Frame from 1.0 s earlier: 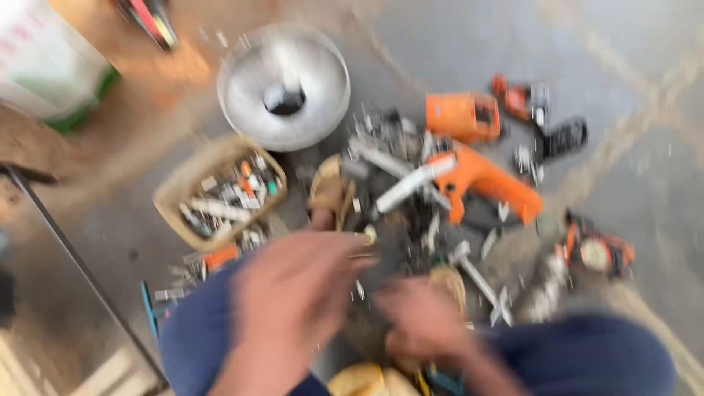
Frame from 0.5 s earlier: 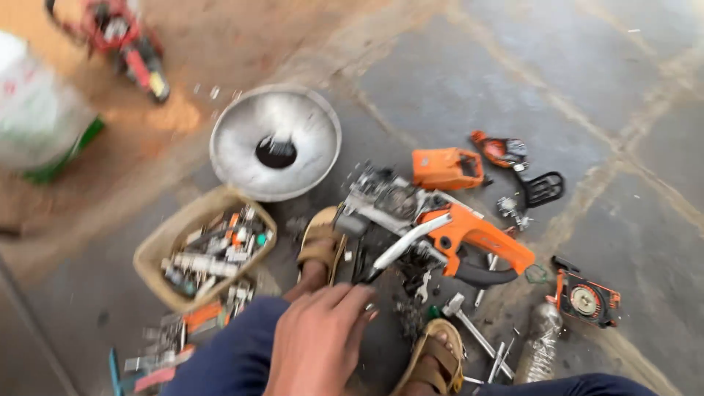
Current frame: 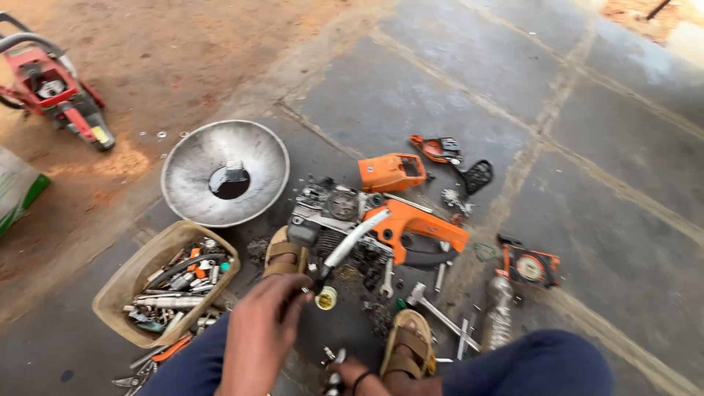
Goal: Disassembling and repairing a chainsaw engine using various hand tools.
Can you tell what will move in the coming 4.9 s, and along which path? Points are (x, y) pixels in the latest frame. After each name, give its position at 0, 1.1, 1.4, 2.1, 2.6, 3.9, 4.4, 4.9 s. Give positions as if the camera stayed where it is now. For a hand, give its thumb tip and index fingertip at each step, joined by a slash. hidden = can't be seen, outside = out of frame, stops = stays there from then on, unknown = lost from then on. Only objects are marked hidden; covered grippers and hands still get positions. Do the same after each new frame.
silver cylindrical screwdriver: hidden (460, 191) (455, 187) (426, 194) (444, 177) (431, 177) (436, 174) (435, 172)
left hand: (308, 297)/(303, 278) (383, 232)/(379, 216) (380, 231)/(377, 215) (371, 236)/(379, 222) (365, 222)/(370, 213) (355, 217)/(358, 210) (358, 218)/(361, 210) (374, 205)/(381, 197)

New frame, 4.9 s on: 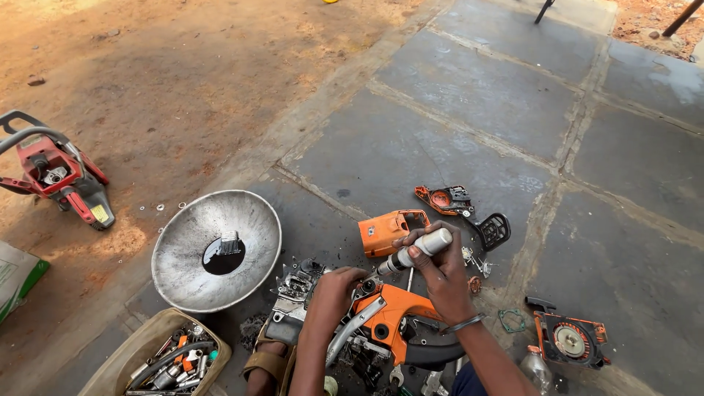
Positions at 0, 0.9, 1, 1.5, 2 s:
silver cylindrical screwdriver: (411, 253) (400, 255) (398, 257) (371, 257) (373, 255)
left hand: (359, 282)/(366, 273) (362, 291)/(372, 277) (361, 292)/(373, 276) (374, 288)/(371, 271) (374, 287)/(370, 262)
right hand: (412, 250)/(425, 232) (395, 254)/(405, 235) (392, 255)/(402, 236) (355, 269)/(371, 236) (360, 264)/(362, 232)

